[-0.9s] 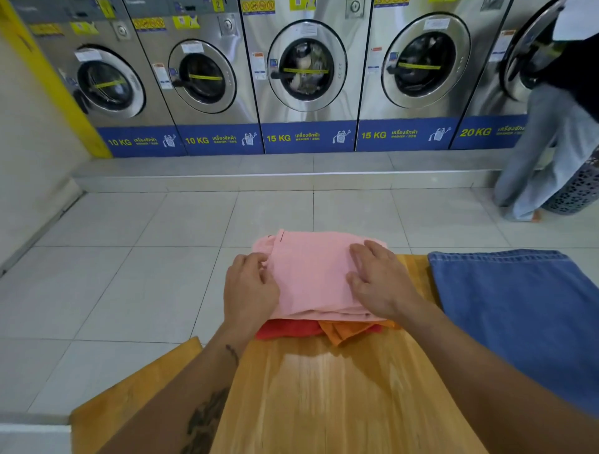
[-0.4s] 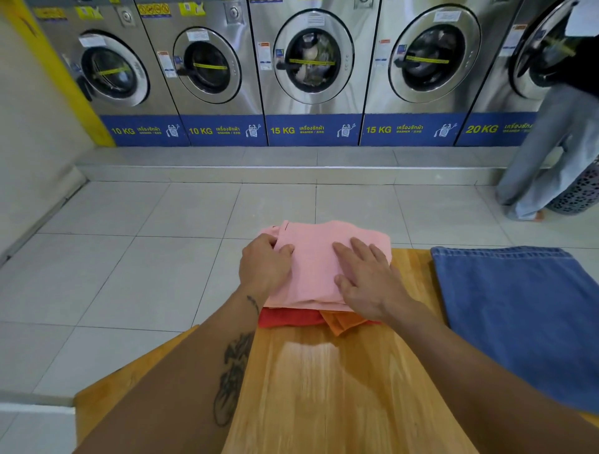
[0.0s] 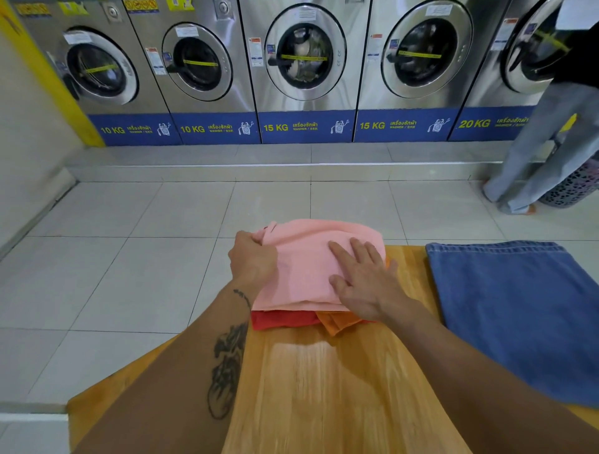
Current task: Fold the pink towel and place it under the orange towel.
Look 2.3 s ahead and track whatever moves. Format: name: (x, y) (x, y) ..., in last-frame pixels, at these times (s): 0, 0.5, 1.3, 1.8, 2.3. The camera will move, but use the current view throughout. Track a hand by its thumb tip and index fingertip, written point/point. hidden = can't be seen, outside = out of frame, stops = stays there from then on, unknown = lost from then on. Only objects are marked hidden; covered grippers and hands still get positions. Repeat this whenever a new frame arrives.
left hand: (261, 251)/(262, 239) (267, 233)/(268, 233) (299, 255)/(294, 233) (339, 257)/(333, 232) (327, 260)/(326, 238)
right hand: (333, 273)/(334, 239) (328, 259)/(333, 231) (343, 264)/(349, 237) (350, 253)/(354, 234) (355, 253)/(355, 234)

